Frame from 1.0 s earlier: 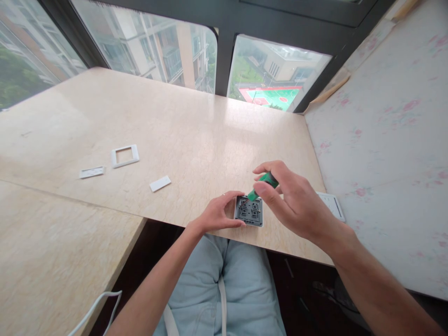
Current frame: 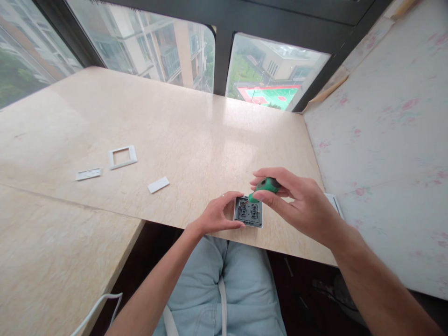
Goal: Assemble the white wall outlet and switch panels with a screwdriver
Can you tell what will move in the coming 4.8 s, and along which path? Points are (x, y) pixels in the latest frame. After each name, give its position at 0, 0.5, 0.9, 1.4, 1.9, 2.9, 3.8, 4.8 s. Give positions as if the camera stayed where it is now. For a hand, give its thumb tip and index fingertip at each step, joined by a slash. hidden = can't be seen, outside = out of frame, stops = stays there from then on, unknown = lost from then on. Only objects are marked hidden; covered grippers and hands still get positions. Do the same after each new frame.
right hand: (256, 193)/(254, 181) (255, 198)/(257, 198) (261, 195)/(258, 188) (256, 190)/(256, 188) (257, 188)/(267, 188) (263, 185)/(262, 178) (257, 197)/(257, 189) (259, 192)/(260, 176)

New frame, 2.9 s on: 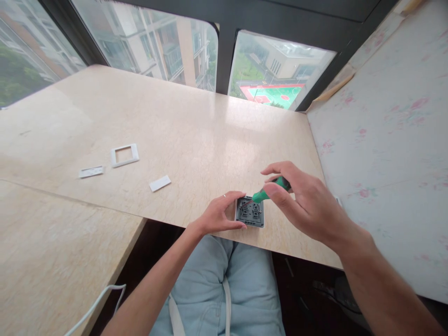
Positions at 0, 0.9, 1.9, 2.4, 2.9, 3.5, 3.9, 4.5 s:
green-handled screwdriver: (266, 191) (265, 192) (267, 189) (269, 189) (264, 190) (266, 196) (269, 187) (293, 193)
right hand: (265, 185)/(265, 178) (259, 198)/(260, 189) (261, 192)/(262, 176) (253, 188)/(269, 190) (259, 195)/(258, 190) (262, 201)/(252, 187) (252, 184)/(275, 191) (290, 176)/(301, 185)

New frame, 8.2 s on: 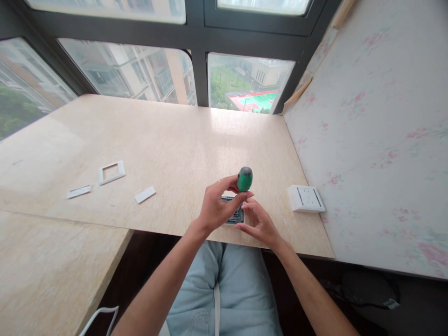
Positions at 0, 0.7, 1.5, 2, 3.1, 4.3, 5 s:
green-handled screwdriver: (244, 184) (242, 183) (243, 183) (244, 181) (239, 181) (258, 190) (253, 187)
left hand: (251, 192)/(246, 188) (251, 191)/(246, 188) (252, 191)/(246, 187) (252, 187)/(250, 183) (250, 184)/(251, 172) (279, 191)/(281, 174) (257, 191)/(282, 180)

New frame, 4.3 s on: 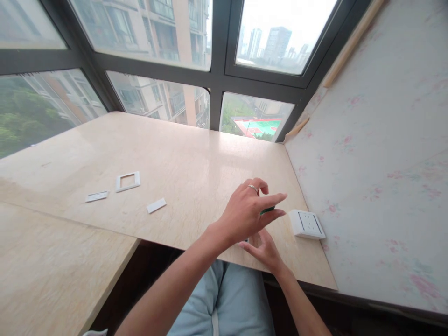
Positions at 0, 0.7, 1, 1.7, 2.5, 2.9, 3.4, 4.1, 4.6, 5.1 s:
green-handled screwdriver: (266, 210) (262, 207) (263, 218) (257, 215) (256, 208) (261, 205) (257, 205) (258, 207) (263, 209) (259, 203)
left hand: (284, 213)/(286, 198) (266, 211)/(287, 203) (282, 215)/(281, 206) (278, 215)/(276, 224) (279, 207)/(280, 210) (272, 210)/(274, 194) (279, 208)/(276, 202) (283, 215)/(264, 202) (269, 200)/(274, 199) (279, 209)/(265, 199)

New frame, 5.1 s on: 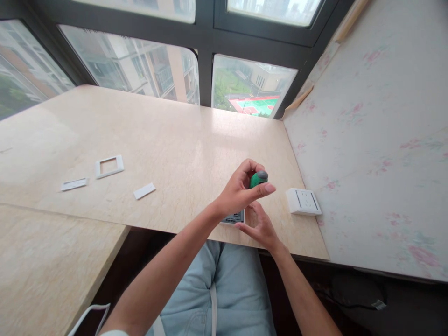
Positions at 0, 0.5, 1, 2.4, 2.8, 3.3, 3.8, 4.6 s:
green-handled screwdriver: (255, 182) (256, 184) (259, 187) (257, 191) (252, 188) (205, 179) (195, 195) (191, 184)
switch box with dark exposed mechanism: (234, 216) (235, 216) (235, 216) (232, 214) (232, 212) (231, 210) (230, 211) (225, 204)
left hand: (279, 188)/(262, 178) (262, 170)/(267, 173) (278, 197)/(268, 180) (265, 187)/(274, 181) (258, 181)/(265, 171) (197, 148)/(203, 152) (202, 171)/(202, 177) (197, 170)/(189, 167)
right hand: (236, 225)/(244, 200) (236, 225)/(244, 199) (236, 224)/(243, 201) (236, 224)/(244, 199) (236, 224)/(245, 198) (237, 224)/(242, 199) (237, 223)/(242, 199) (232, 214)/(237, 191)

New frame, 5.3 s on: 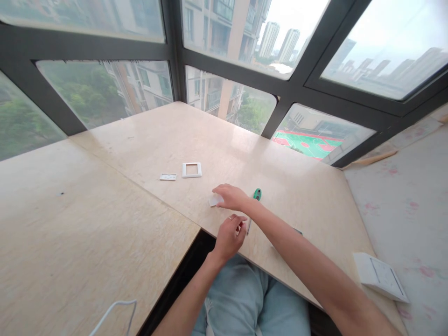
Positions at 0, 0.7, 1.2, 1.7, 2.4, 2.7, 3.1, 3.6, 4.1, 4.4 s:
switch box with dark exposed mechanism: (297, 232) (297, 232) (297, 232) (297, 232) (300, 239) (289, 237) (299, 241) (315, 253) (321, 262) (322, 264)
white rectangular switch rocker: (216, 200) (240, 200) (284, 256) (307, 246) (334, 265) (327, 261) (320, 255) (314, 252) (317, 258) (315, 254)
left hand: (242, 224)/(247, 221) (242, 222)/(247, 221) (291, 243)/(288, 248) (315, 260)/(303, 246) (303, 267)/(296, 225) (279, 249)/(288, 214) (291, 255)/(297, 216) (307, 266)/(324, 236) (316, 272)/(334, 242) (316, 272)/(332, 241)
right hand: (218, 203)/(213, 196) (242, 206)/(238, 201) (294, 257)/(287, 257) (330, 261)/(327, 244) (340, 268)/(328, 259) (334, 260)/(321, 256) (323, 253)/(315, 247) (318, 257)/(311, 248) stops

